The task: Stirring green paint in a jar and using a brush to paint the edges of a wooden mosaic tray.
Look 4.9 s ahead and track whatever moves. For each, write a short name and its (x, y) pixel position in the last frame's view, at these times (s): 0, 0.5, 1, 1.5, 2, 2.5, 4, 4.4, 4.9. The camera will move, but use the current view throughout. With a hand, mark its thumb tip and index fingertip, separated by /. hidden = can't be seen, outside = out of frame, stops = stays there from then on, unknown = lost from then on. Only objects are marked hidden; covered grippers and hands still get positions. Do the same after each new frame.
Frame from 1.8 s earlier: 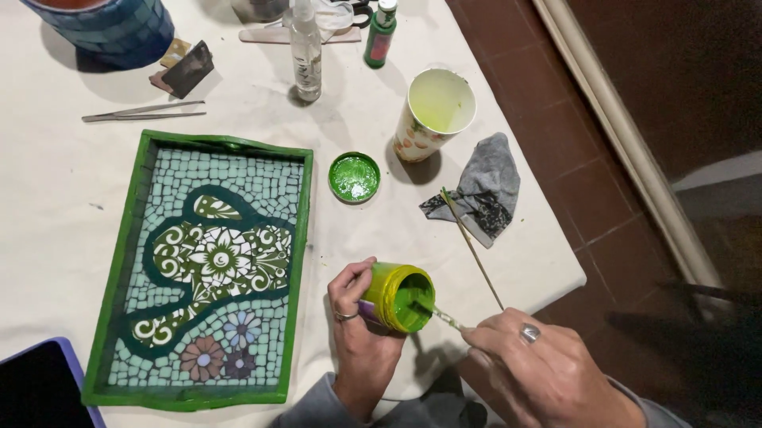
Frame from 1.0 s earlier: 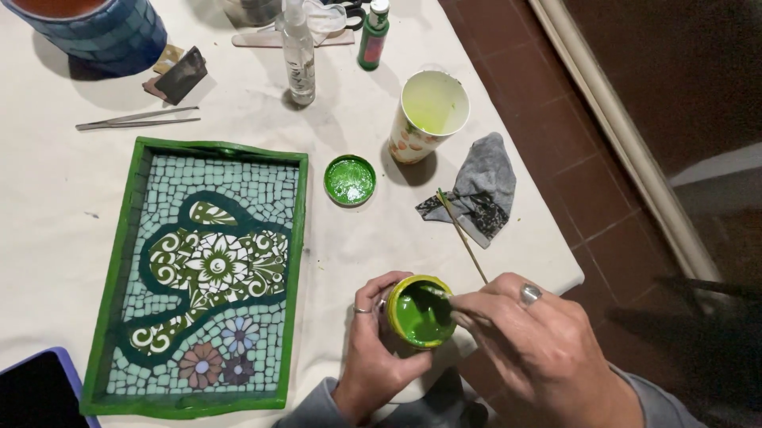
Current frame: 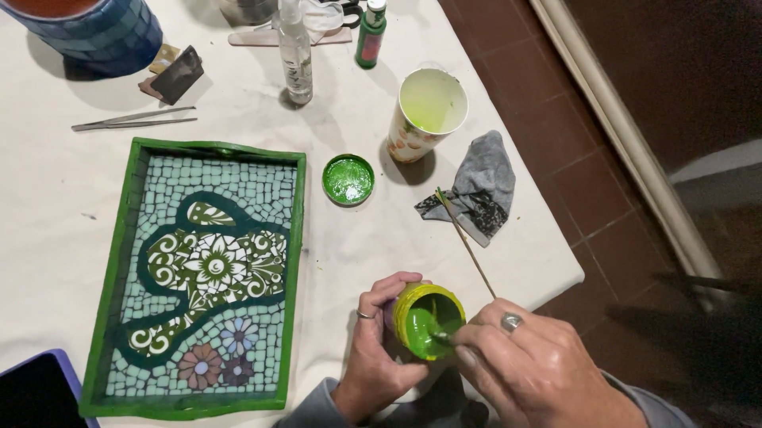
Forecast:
flat paintbrush with green paint: (448, 339) (446, 308) (455, 315) (437, 316) (433, 337) (440, 321) (441, 301) (431, 302) (434, 301)
left hand: (442, 360)/(407, 288) (444, 356)/(402, 286) (453, 356)/(407, 289) (446, 355)/(403, 290) (443, 348)/(396, 287) stops
right hand: (455, 353)/(455, 347) (459, 337)/(452, 315) (477, 345)/(463, 325) (453, 351)/(444, 330) (456, 359)/(447, 346) (461, 356)/(453, 336) (450, 328)/(447, 309) (448, 327)/(440, 305) (449, 325)/(441, 304)

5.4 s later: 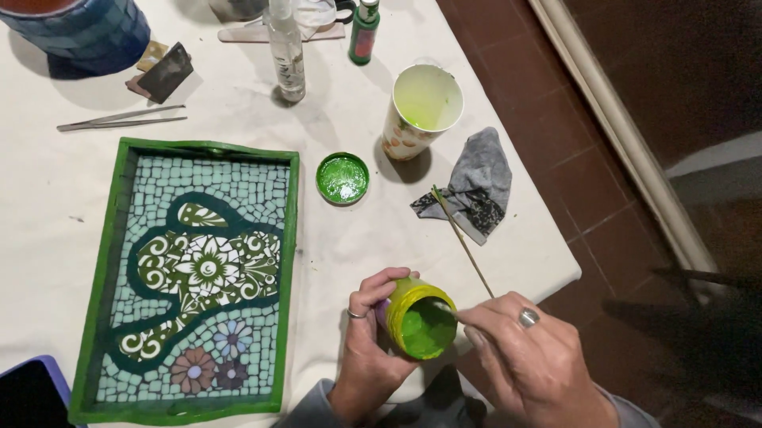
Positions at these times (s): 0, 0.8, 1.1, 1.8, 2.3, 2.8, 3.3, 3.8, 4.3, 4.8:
flat paintbrush with green paint: (450, 310) (433, 311) (442, 301) (433, 300) (425, 325) (442, 302) (427, 298) (423, 338) (447, 305) (433, 298)
left hand: (442, 347)/(396, 285) (439, 342)/(392, 281) (440, 342)/(392, 282) (431, 345)/(390, 280) (422, 352)/(398, 283) (436, 351)/(399, 284) (434, 353)/(398, 285) (429, 352)/(397, 285) (436, 350)/(397, 285) (436, 352)/(399, 284)
right hand: (470, 338)/(459, 321) (461, 333)/(447, 315) (464, 323)/(452, 304) (448, 339)/(438, 326) (448, 333)/(436, 326) (459, 312)/(449, 311) (452, 323)/(439, 310) (442, 345)/(432, 345) (456, 322)/(449, 317) (450, 318)/(442, 306)

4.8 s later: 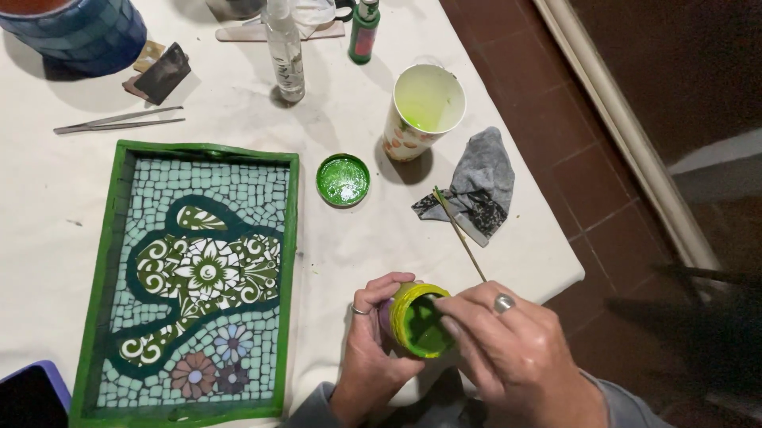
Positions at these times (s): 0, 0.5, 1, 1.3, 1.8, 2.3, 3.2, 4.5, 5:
yellow-rimmed jar of green paint: (417, 319) (405, 307) (403, 308) (403, 307) (408, 303) (417, 273) (410, 278) stops
flat paintbrush with green paint: (433, 302) (439, 336) (463, 353) (478, 346) (483, 299) (493, 259) (524, 224) hidden (495, 255)
left hand: (436, 356)/(399, 288) (412, 345)/(383, 283) (421, 341)/(379, 282) (426, 340)/(380, 281) (418, 337)/(384, 280) (432, 306)/(387, 257) (394, 366)/(370, 290) outside/(199, 421) outside/(181, 427)
right hand: (450, 323)/(442, 310) (469, 374)/(454, 357) (506, 420)/(488, 392) (540, 409)/(513, 386) (509, 302)/(496, 284) (547, 255)/(531, 247) (546, 232)/(547, 230) unknown

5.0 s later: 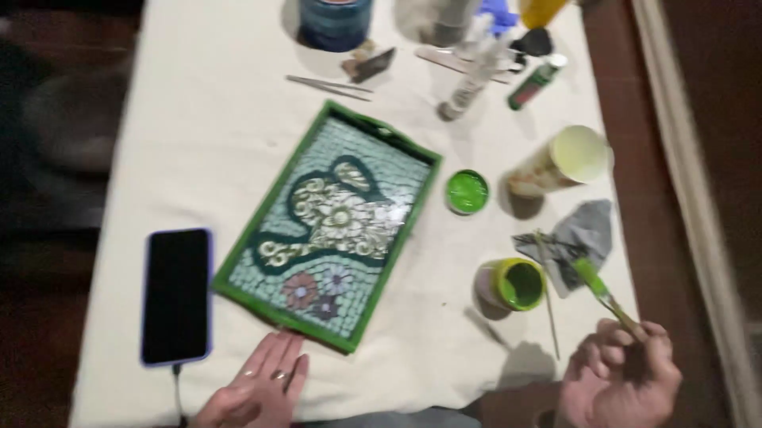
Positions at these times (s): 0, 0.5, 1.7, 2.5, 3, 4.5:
flat paintbrush with green paint: (610, 301) (583, 299) (425, 300) stops
left hand: (236, 379)/(277, 334) (188, 358)/(277, 327) (222, 350)/(297, 332) (204, 358)/(293, 328) (183, 365)/(261, 324) (244, 230)/(228, 232)
right hand: (648, 338)/(647, 324) (563, 345)/(558, 306) (411, 339)/(397, 314) (406, 343)/(392, 316) (406, 346)/(394, 322) (399, 341)/(386, 309)

